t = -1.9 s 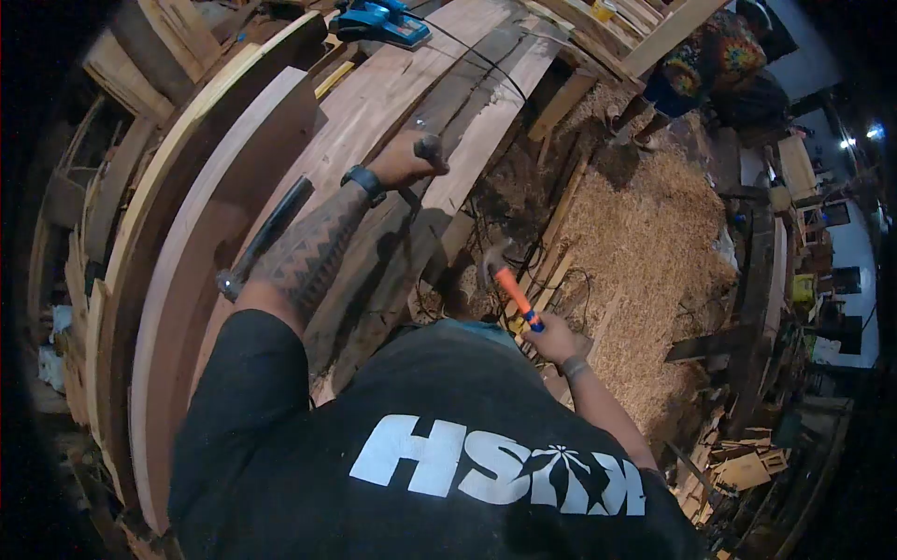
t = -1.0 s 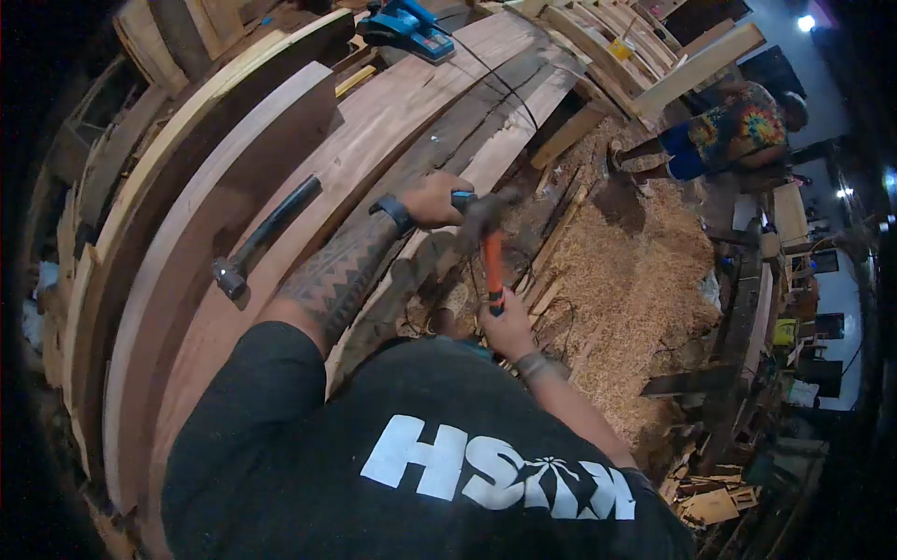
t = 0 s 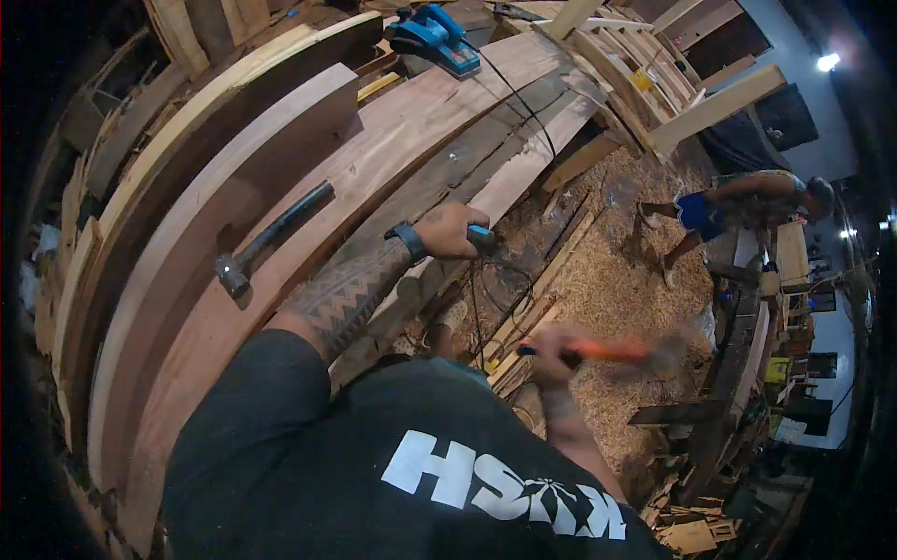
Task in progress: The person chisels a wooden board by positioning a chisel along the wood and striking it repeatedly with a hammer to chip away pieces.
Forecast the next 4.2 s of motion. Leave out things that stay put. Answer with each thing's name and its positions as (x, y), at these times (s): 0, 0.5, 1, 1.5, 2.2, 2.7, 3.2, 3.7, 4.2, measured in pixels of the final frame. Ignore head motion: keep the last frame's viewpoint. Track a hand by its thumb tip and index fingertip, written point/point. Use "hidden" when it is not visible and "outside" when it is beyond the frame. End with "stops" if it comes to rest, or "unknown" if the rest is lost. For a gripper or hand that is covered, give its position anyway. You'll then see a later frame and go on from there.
orange-handled claw hammer: (605, 351) (517, 349) (515, 385) (507, 362) (503, 385) (501, 383) (589, 356) (602, 420) (543, 389)
chisel with blue and black handle: (464, 231) (461, 250) (452, 253) (464, 167) (452, 301) (433, 285) (429, 278) (426, 285) (426, 290)
left hand: (476, 251)/(476, 235) (494, 282)/(497, 263) (489, 293)/(496, 286) (505, 179)/(486, 168) (467, 318)/(473, 306) (449, 306)/(450, 288) (441, 297)/(439, 279) (440, 301)/(437, 286) (432, 302)/(433, 288)
right hand: (537, 329)/(538, 335) (512, 387)/(521, 390) (520, 413)/(526, 414) (519, 394)/(526, 395) (507, 414)/(516, 419) (511, 412)/(528, 401) (512, 375)/(521, 374) (504, 379)/(504, 375) (482, 383)/(487, 382)

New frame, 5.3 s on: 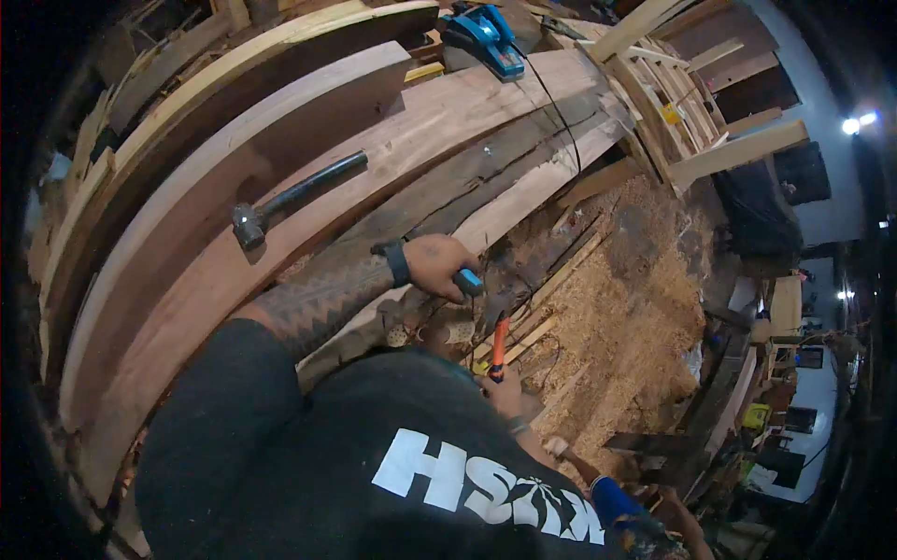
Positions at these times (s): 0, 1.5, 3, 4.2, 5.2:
orange-handled claw hammer: (500, 336) (497, 398) (611, 516) (544, 430) (555, 521)
chisel with blue and black handle: (453, 270) (404, 209) (406, 257) (413, 267) (416, 282)
left hand: (460, 294)/(468, 274) (411, 172)/(409, 179) (424, 285)/(426, 256) (420, 281)/(421, 273) (425, 297)/(424, 289)
right hand: (481, 375)/(490, 378) (508, 416)/(512, 417) (530, 469)/(535, 479) (473, 405)/(482, 407) (484, 451)/(485, 468)

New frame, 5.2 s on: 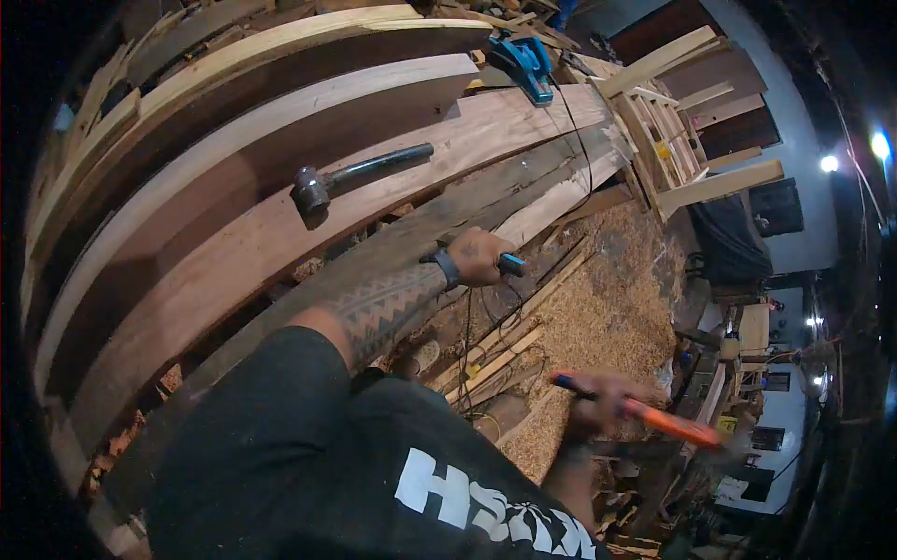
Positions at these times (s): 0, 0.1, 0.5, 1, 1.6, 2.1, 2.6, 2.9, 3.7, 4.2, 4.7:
orange-handled claw hammer: (653, 417) (548, 370) (638, 405) (606, 393) (578, 388) (478, 394) (469, 415) (470, 411) (460, 421) (465, 407) (491, 391)
chisel with blue and black handle: (493, 258) (494, 259) (491, 263) (490, 264) (488, 265) (489, 270) (461, 279) (475, 277) (459, 307) (447, 322) (459, 283)
left hand: (500, 271)/(500, 264) (500, 272)/(500, 264) (498, 276)/(498, 266) (495, 275)/(496, 269) (486, 279)/(492, 271) (522, 310)/(516, 296) (498, 308)/(505, 309) (510, 315)/(508, 303) (481, 331)/(473, 317) (459, 346)/(460, 326) (469, 313)/(463, 289)
right hand: (593, 373)/(591, 390) (523, 361)/(526, 369) (573, 372)/(578, 377) (555, 382)/(557, 385) (519, 370)/(521, 376) (468, 425)/(472, 427) (465, 440)/(465, 451) (467, 436)/(470, 445) (449, 450)/(453, 454) (466, 437)/(470, 436) (482, 426)/(489, 430)

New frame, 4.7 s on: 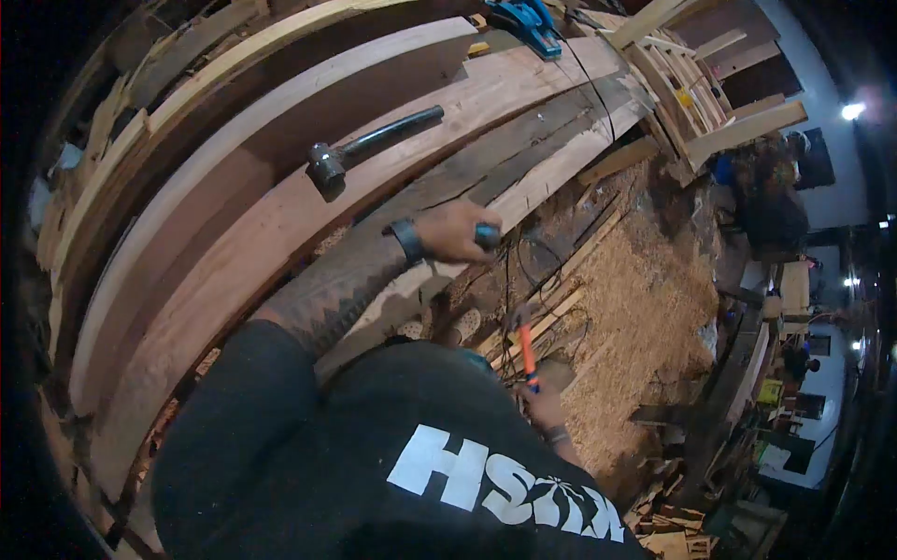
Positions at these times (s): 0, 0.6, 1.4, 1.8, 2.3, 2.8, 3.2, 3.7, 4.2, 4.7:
orange-handled claw hammer: (527, 350) (595, 310) (519, 305) (546, 330) (541, 330) (609, 376) (706, 385) (659, 361) (546, 324) (514, 328)
chisel with blue and black handle: (476, 232) (460, 211) (462, 236) (462, 238) (464, 242) (462, 242) stops
left hand: (490, 262)/(481, 239) (474, 238)/(467, 219) (472, 259)/(469, 243) (481, 250)/(468, 240) (477, 254)/(470, 241) (476, 254)/(470, 242) (476, 256)/(465, 243) (475, 257)/(463, 244) (463, 257)/(463, 245) (469, 264)/(469, 251)
right hand: (519, 387)/(526, 392) (544, 337)/(548, 340) (502, 340)/(513, 343) (514, 348)/(519, 350) (518, 348)/(522, 344) (536, 361)/(542, 349) (635, 359)/(635, 352) (602, 348)/(605, 358) (518, 357)/(525, 357) (494, 365)/(499, 363)

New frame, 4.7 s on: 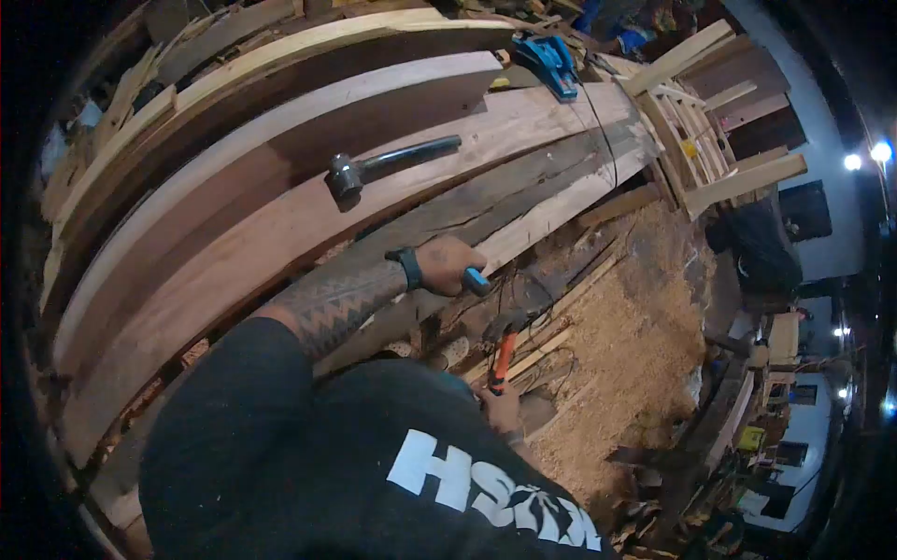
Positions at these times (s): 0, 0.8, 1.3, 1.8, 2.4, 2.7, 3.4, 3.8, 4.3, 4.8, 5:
orange-handled claw hammer: (505, 356) (511, 397) (581, 350) (579, 348) (533, 380) (525, 390) (507, 407) (491, 449) (449, 457) stops
chisel with blue and black handle: (465, 273) (474, 290) hidden hidden (468, 272) (462, 275) (473, 303) (460, 275) (395, 303) (439, 181) (418, 216)
left hand: (470, 288)/(472, 276) (491, 321)/(486, 306) (497, 322)/(492, 306) (504, 322)/(497, 303) (501, 324)/(501, 314) (497, 329)/(512, 315) (481, 323)/(482, 300) (479, 306)/(465, 283) (406, 314)/(405, 301) (475, 149)/(461, 162) (457, 211)/(437, 211)
right hand: (481, 389)/(486, 388) (507, 431)/(510, 433) (560, 370)/(559, 373) (562, 368)/(562, 371) (525, 389)/(526, 395) (518, 407)/(518, 411) (500, 431)/(503, 430) (482, 469)/(487, 470) (456, 485)/(460, 488) (442, 492)/(448, 494) (440, 494)/(447, 496)

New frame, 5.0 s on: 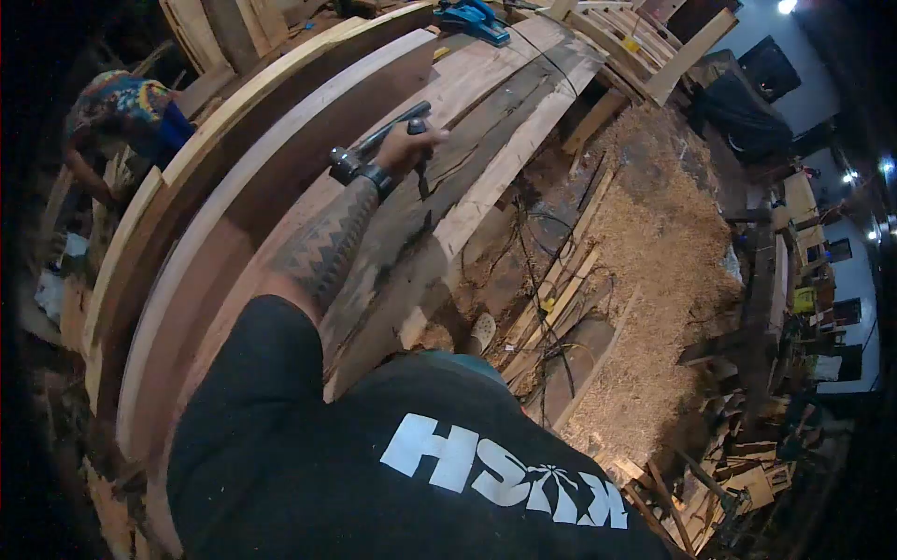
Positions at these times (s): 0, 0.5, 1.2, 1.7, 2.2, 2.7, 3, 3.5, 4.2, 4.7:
orange-handled claw hammer: (528, 380) (527, 374) (503, 233) (633, 259) (602, 276) (523, 261) (677, 314) (661, 320) (522, 281) (520, 276)
chisel with blue and black handle: (419, 150) (423, 164) (432, 170) (459, 189) (464, 194) (467, 200) (469, 199) (473, 214) stops
left hand: (447, 134)/(432, 142) (454, 160)/(437, 165) (465, 182)/(456, 172) (487, 192)/(463, 189) (488, 197)/(470, 194) (484, 199)/(476, 195) (491, 206)/(474, 201) (489, 216)/(477, 211) stops
right hand: (534, 426)/(541, 428) (528, 401)/(538, 403) (499, 278)/(501, 274) (559, 279)/(555, 289) (548, 289)/(548, 289) (531, 305)/(533, 310) (637, 302)/(625, 311) (605, 315)/(602, 321) (531, 311)/(530, 319) (530, 308)/(528, 314)

